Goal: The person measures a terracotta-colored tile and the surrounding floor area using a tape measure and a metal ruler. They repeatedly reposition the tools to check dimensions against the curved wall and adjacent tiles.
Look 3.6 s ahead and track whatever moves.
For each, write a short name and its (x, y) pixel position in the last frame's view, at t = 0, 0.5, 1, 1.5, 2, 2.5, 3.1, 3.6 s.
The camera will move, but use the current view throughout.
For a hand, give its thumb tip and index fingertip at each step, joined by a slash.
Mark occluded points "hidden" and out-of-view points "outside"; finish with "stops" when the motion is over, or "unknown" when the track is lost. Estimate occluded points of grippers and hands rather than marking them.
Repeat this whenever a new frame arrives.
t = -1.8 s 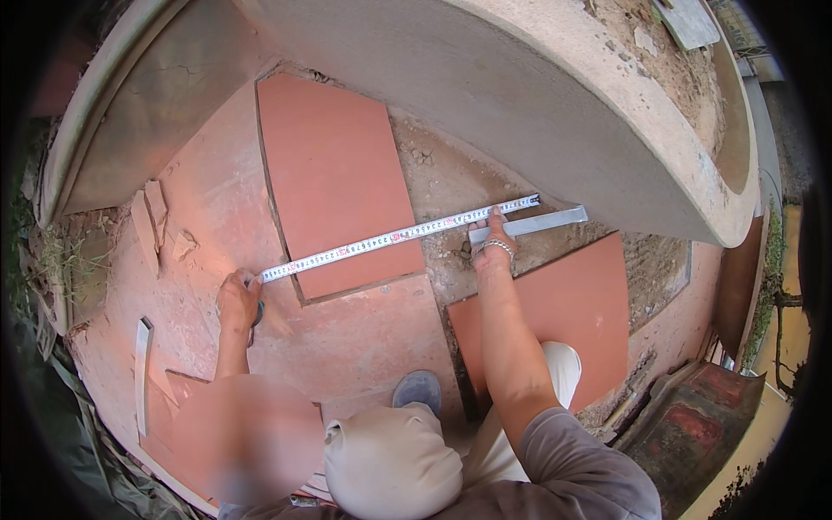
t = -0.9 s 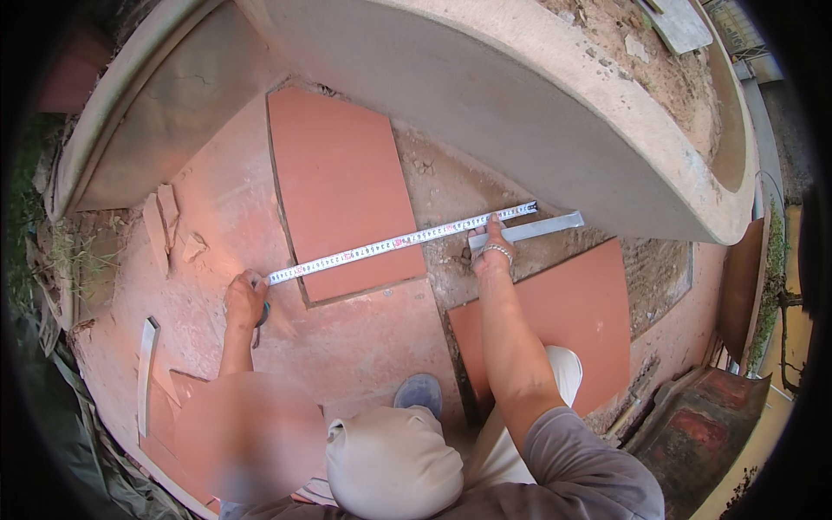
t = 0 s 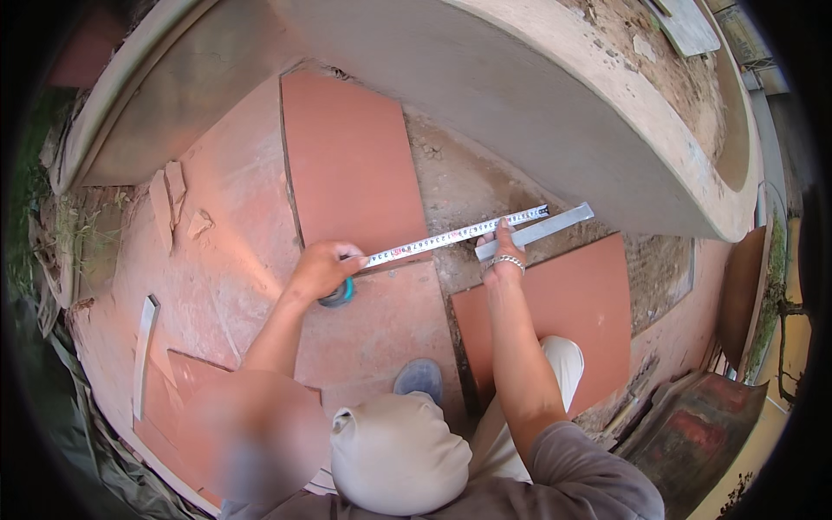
teal tape measure: (337, 291) (387, 293) (398, 305) (430, 327) (424, 319) (418, 318) stops
short metal ruler bar: (537, 231) (540, 236) (553, 248) (614, 276) (624, 275) (568, 282) stops
left hand: (362, 260)/(359, 262) (412, 260)/(407, 262) (421, 269)/(418, 269) (450, 295)/(445, 294) (431, 296)/(427, 287) (422, 299)/(419, 288) stops
right hand: (501, 218)/(502, 221) (501, 227)/(504, 230) (513, 240)/(514, 244) (585, 273)/(582, 278) (594, 291)/(591, 290) (573, 311)/(577, 299) (572, 312)/(575, 290) (574, 309)/(576, 288)

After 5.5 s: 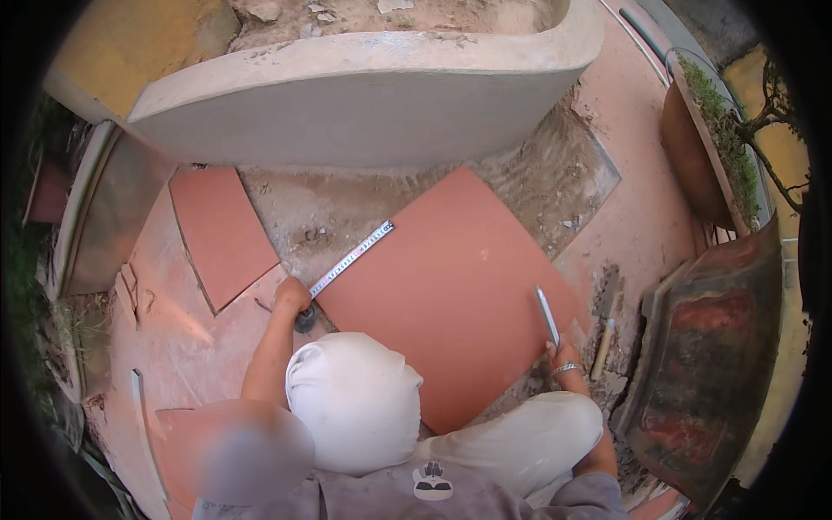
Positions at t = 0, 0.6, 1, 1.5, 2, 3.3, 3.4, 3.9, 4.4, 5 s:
teal tape measure: (304, 318) (299, 315) (294, 311) (296, 315) (298, 313) (299, 317) (297, 319) (240, 431) outside (385, 413)
short metal ruler bar: (549, 320) (544, 320) (544, 323) (547, 322) (546, 323) (555, 304) (558, 294) (551, 273) (544, 264) (552, 258)
left hand: (301, 299)/(297, 297) (297, 289)/(294, 290) (295, 287)/(291, 288) (297, 288)/(293, 289) (297, 288)/(293, 289) (300, 292)/(298, 294) (300, 293)/(300, 296) (226, 390)/(232, 392) outside/(232, 513) (383, 374)/(380, 380)
right hand: (550, 342)/(557, 338) (543, 343)/(550, 341) (542, 346)/(549, 345) (540, 348)/(549, 346) (542, 347)/(548, 345) (546, 329)/(557, 331) (550, 319)/(563, 318) (550, 304)/(568, 282) (542, 299)/(560, 283) (546, 296)/(562, 280)

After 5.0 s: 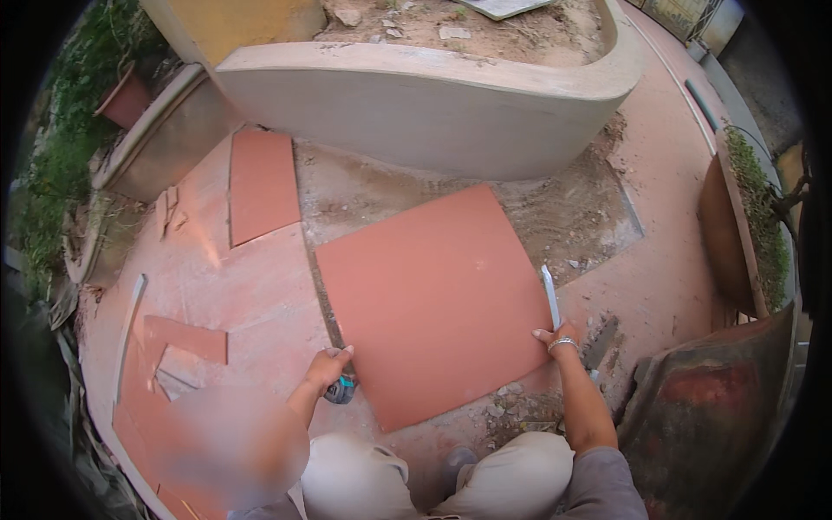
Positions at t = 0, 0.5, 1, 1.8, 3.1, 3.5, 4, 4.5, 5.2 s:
teal tape measure: (339, 389) (352, 384) (350, 384) (351, 386) (356, 444) (362, 454) (370, 454) (357, 450) (353, 449)
short metal ruler bar: (551, 299) (540, 246) (525, 251) (533, 248) (568, 301) (573, 301) (577, 298) (574, 300) (569, 308)
left hand: (350, 350)/(348, 359) (357, 345)/(358, 350) (354, 345)/(358, 349) (353, 345)/(356, 353) (377, 413)/(378, 421) (385, 421)/(388, 430) (386, 431)/(389, 433) (371, 425)/(374, 429) (370, 425)/(373, 429)
right hand: (535, 334)/(557, 324) (540, 271)/(548, 274) (527, 270)/(536, 271) (533, 268)/(542, 269) (564, 320)/(575, 321) (565, 323)/(577, 323) (568, 316)/(581, 318) (564, 321)/(577, 320) (559, 324)/(567, 324)

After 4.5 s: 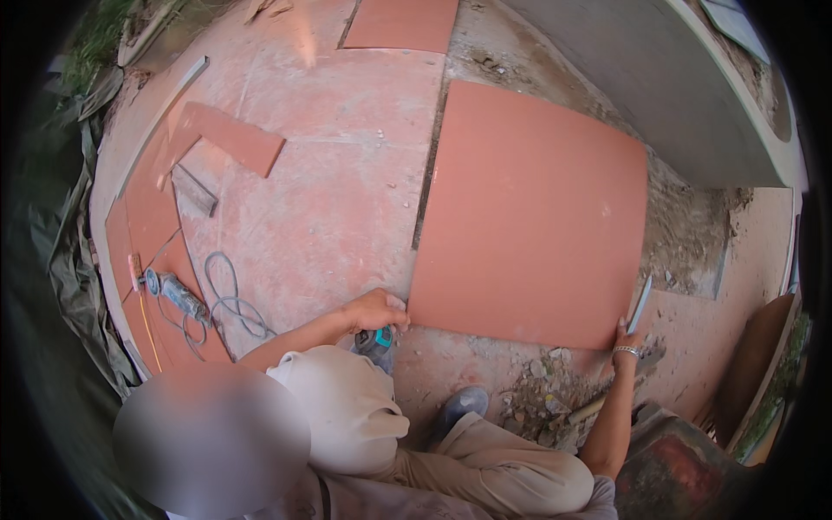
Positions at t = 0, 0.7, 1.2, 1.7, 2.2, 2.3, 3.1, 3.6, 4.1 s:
teal tape measure: (376, 341) (370, 338) (338, 336) (351, 311) (355, 307) (351, 291) (342, 272) stops
left hand: (407, 320)/(406, 325) (404, 318)/(403, 323) (387, 342)/(373, 345) (404, 298)/(391, 303) (404, 288)/(393, 288) (396, 264)/(385, 260) (382, 245)/(356, 198) stops

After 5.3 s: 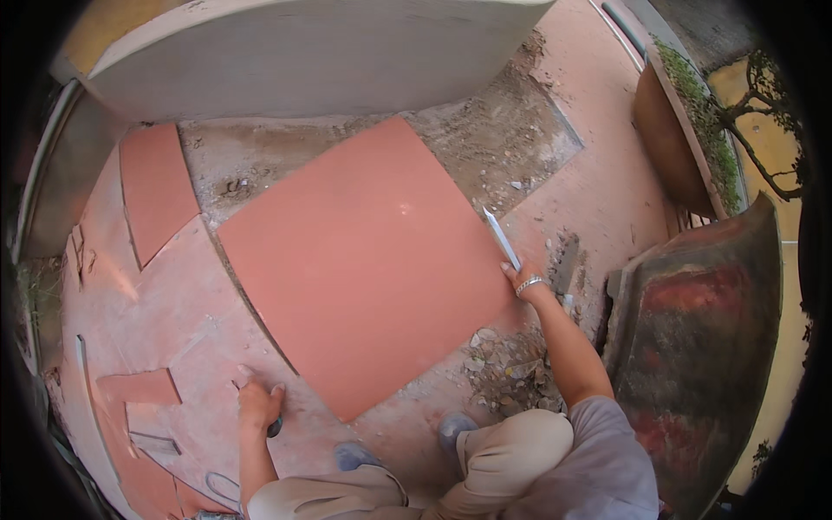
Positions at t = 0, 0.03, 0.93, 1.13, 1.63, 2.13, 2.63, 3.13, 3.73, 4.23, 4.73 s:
teal tape measure: (273, 425) (273, 425) (267, 408) (266, 404) (131, 243) (424, 248) (481, 306) (516, 305) (514, 288) stops
short metal ruler bar: (503, 240) (504, 241) (622, 297) (659, 267) (541, 132) (420, 163) (508, 171) (463, 157) (445, 169) stops
left hand: (281, 388)/(239, 368) (280, 387)/(238, 367) (280, 387)/(266, 378) (277, 377)/(269, 374) (128, 133)/(194, 108) (400, 199)/(430, 210) (489, 275)/(481, 280) (505, 279)/(510, 286) (497, 264)/(504, 271) stops
right hand: (504, 265)/(514, 261) (506, 264)/(517, 261) (620, 335)/(628, 329) (656, 313)/(662, 304) (543, 219)/(542, 209) (441, 204)/(440, 211) (523, 217)/(519, 213) (461, 192)/(466, 189) (449, 201)/(455, 198) stops

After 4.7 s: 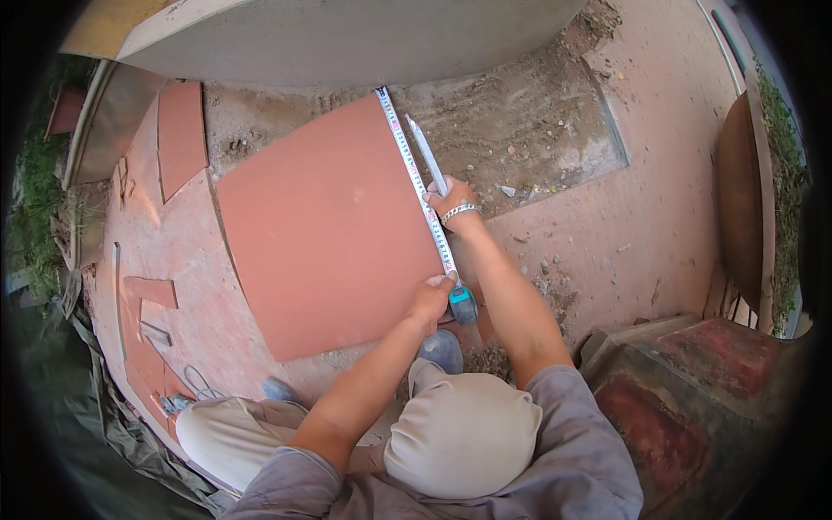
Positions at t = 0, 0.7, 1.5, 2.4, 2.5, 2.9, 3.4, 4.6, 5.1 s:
teal tape measure: (463, 305) (472, 303) (471, 303) (461, 287) (457, 277) (455, 266) (456, 262) (485, 349) (487, 344)
short metal ruler bar: (428, 157) (428, 178) (426, 182) (424, 183) (425, 184) (426, 184) (429, 182) (438, 201) (448, 195)
left hand: (454, 274)/(462, 284) (457, 273)/(462, 287) (455, 273)/(461, 288) (445, 254)/(453, 260) (440, 245)/(447, 250) (435, 237)/(443, 242) (435, 235)/(443, 239) (474, 318)/(483, 322) (472, 316)/(481, 317)
right hand: (425, 196)/(434, 192) (434, 219)/(445, 211) (436, 220)/(444, 216) (434, 220)/(442, 215) (434, 221)/(442, 216) (435, 220)/(444, 216) (433, 217)/(442, 215) (435, 241)/(451, 226) (440, 234)/(453, 223)

